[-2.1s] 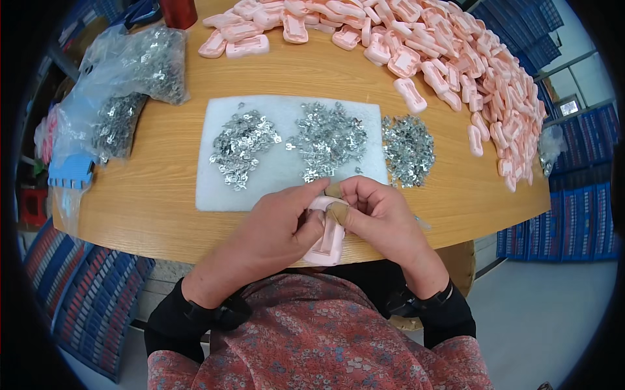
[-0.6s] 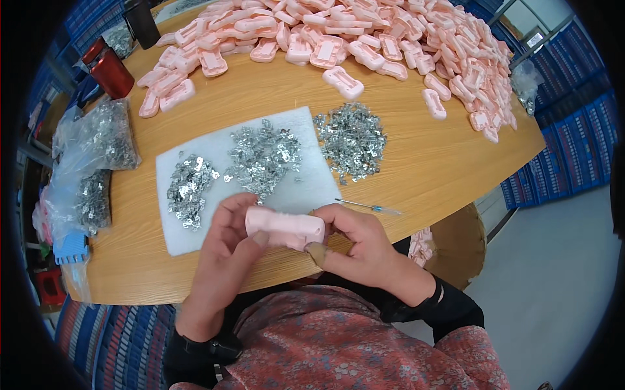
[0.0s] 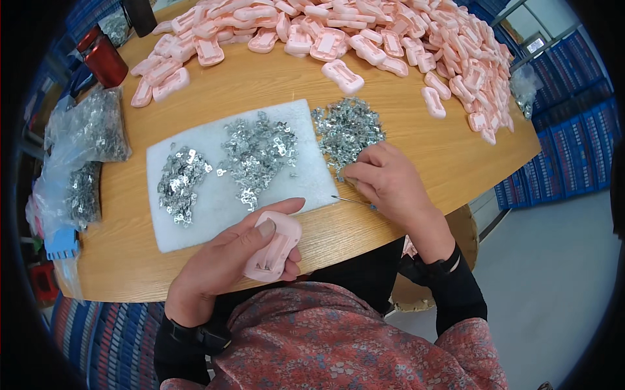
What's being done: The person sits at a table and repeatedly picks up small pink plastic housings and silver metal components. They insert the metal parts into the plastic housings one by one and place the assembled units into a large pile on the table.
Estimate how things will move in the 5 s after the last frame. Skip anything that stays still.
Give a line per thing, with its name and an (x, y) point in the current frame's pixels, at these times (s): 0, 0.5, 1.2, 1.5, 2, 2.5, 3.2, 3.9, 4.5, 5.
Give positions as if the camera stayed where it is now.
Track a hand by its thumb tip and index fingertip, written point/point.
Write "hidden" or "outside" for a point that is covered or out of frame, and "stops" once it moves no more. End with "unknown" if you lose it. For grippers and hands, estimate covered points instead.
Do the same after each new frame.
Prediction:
pink plastic housing: (272, 247) (270, 230) (276, 230) (278, 231) (283, 232) (281, 231) (282, 234) (284, 233) (293, 239) (266, 234)
small silver metal contact: hidden (345, 165) (337, 175) (289, 211) (287, 207) (288, 210) (289, 212) (290, 214) hidden hidden
left hand: (272, 219)/(296, 207) (253, 192)/(291, 190) (253, 192)/(292, 189) (260, 194)/(294, 189) (266, 195)/(298, 193) (263, 196)/(292, 191) (265, 197)/(298, 193) (265, 198)/(294, 192) (276, 222)/(286, 194) (258, 222)/(283, 200)
right hand: (361, 181)/(351, 174) (357, 174)/(355, 164) (342, 189)/(343, 178) (306, 219)/(303, 205) (304, 216)/(296, 204) (305, 213)/(304, 194) (305, 227)/(305, 209) (308, 228)/(300, 212) (303, 215)/(300, 207) (304, 217)/(296, 201)

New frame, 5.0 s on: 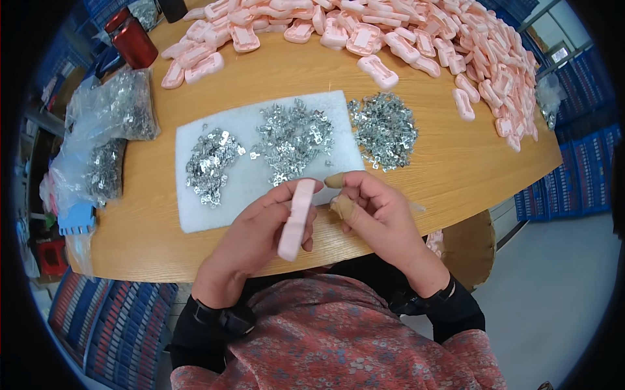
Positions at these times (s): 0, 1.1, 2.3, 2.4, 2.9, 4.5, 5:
pink plastic housing: (297, 219) (271, 199) (446, 251) (456, 250) hidden hidden hidden
pink plastic housing: (244, 37) (244, 37) (244, 37) (244, 37) (237, 38) (254, 130) (265, 209)
left hand: (291, 206)/(318, 187) (282, 179)/(301, 170) (338, 211)/(346, 190) (319, 170)/(326, 160) (243, 36)/(224, 33) (263, 153)/(261, 141) (268, 203)/(289, 170)
right hand: (338, 205)/(331, 188) (308, 242)/(294, 222) (455, 260)/(455, 239) (472, 261)/(475, 248) (459, 198)/(459, 186) (459, 167)/(461, 159) (460, 158)/(461, 146)

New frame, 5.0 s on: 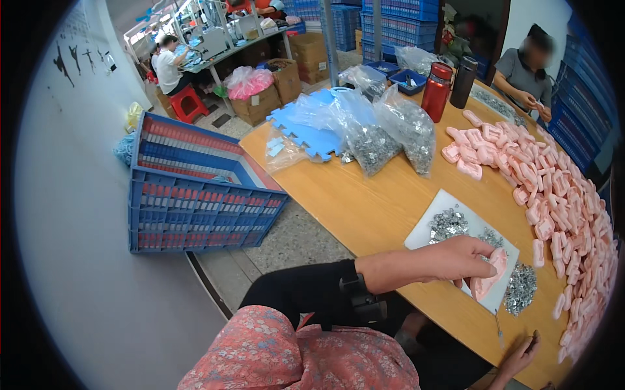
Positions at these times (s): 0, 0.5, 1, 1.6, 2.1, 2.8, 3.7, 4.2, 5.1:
pink plastic housing: (489, 273) (481, 288) (503, 289) (513, 309) (501, 291) (501, 283) (499, 279) (497, 278) (492, 280)
small silver metal contact: hidden hidden hidden hidden hidden (502, 301) (486, 295) (482, 294) (488, 295)
left hand: (494, 271)/(498, 267) (477, 285)/(484, 271) (474, 294)/(483, 276) (481, 324)/(495, 301) (462, 309)/(474, 282) (472, 298)/(479, 286) (483, 292)/(485, 286) (481, 291)/(485, 282) (471, 251)/(487, 285)
right hand: (531, 340)/(536, 334) (529, 345)/(534, 339) (509, 321)/(516, 311) (482, 308)/(475, 302) (510, 324)/(515, 320) (502, 310)/(507, 303) (488, 307)/(494, 297) (485, 306)/(491, 296) (492, 305)/(496, 299)

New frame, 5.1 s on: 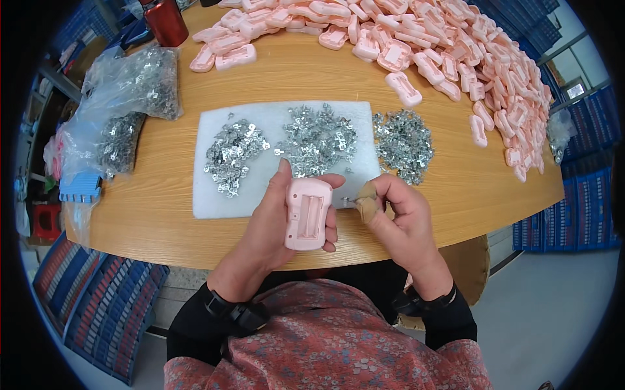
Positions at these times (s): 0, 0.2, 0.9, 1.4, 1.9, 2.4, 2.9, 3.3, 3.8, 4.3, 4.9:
pink plastic housing: (309, 214) (311, 215) (323, 193) (332, 224) (329, 222) (330, 220) (332, 221) (333, 222) (338, 229) (335, 234) (297, 217)
small silver metal contact: (348, 201) (337, 202) (344, 225) (357, 253) (343, 207) (338, 201) (338, 202) hidden hidden hidden hidden
left hand: (280, 161)/(340, 182) (287, 163)/(344, 182) (293, 182)/(311, 164) (338, 204)/(350, 193) (322, 187)/(347, 191) (323, 191)/(344, 189) (325, 205)/(342, 190) (327, 207)/(340, 190) (328, 220)/(342, 192) (327, 214)/(342, 195) (304, 196)/(331, 191)
right hand: (363, 210)/(364, 199) (352, 208)/(355, 197) (352, 226)/(344, 223) (376, 251)/(367, 242) (360, 215)/(360, 200) (353, 214)/(355, 199) (364, 228)/(357, 203) (357, 230)/(354, 206) (357, 214)/(352, 208) (364, 212)/(356, 201) (337, 234)/(328, 207)

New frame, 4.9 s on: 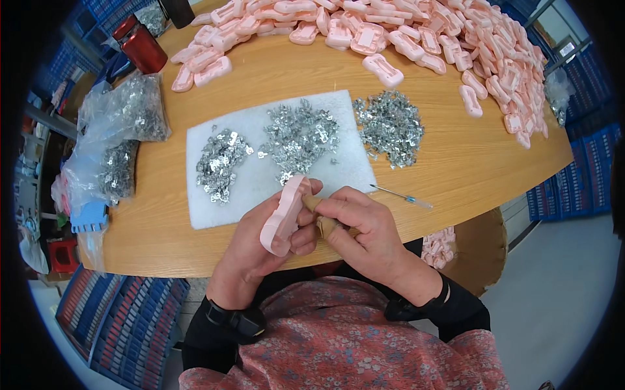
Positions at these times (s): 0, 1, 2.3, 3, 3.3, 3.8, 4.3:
pink plastic housing: (285, 215) (280, 247) (277, 230) (285, 233) (287, 230) stops
left hand: (288, 194)/(316, 185) (277, 237)/(300, 211) (259, 202)/(293, 188) (267, 201)/(301, 193) (264, 199)/(303, 192) (268, 201)/(305, 193) (271, 204)/(305, 193)
right hand: (326, 228)/(312, 201) (311, 205)/(305, 184) (304, 214)/(301, 202) (297, 213)/(294, 203) (305, 215)/(302, 203) (310, 220)/(301, 207) (320, 226)/(301, 213)

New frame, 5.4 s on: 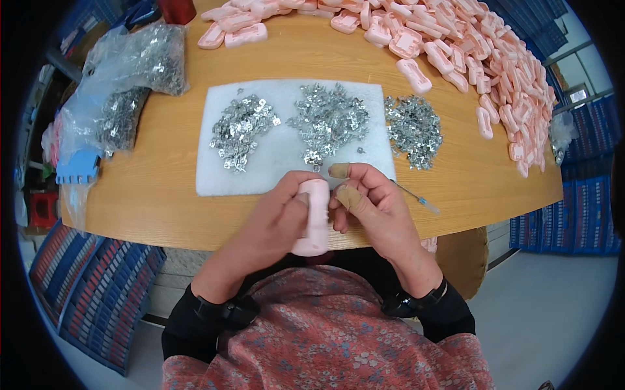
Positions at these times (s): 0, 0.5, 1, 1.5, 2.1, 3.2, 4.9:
pink plastic housing: (311, 217) (294, 237) (245, 218) (229, 226) (241, 210) stops
left hand: (309, 197)/(320, 186) (305, 216)/(327, 212) (223, 193)/(246, 167) (188, 195)/(229, 167) (232, 189)/(267, 170) (239, 192)/(266, 171) (238, 192)/(266, 171)
right hand: (339, 192)/(330, 177) (332, 212)/(326, 199) (303, 167)/(294, 153) (331, 142)/(324, 127) (316, 159)/(311, 150) (352, 156)/(349, 148) (358, 171)/(361, 161)

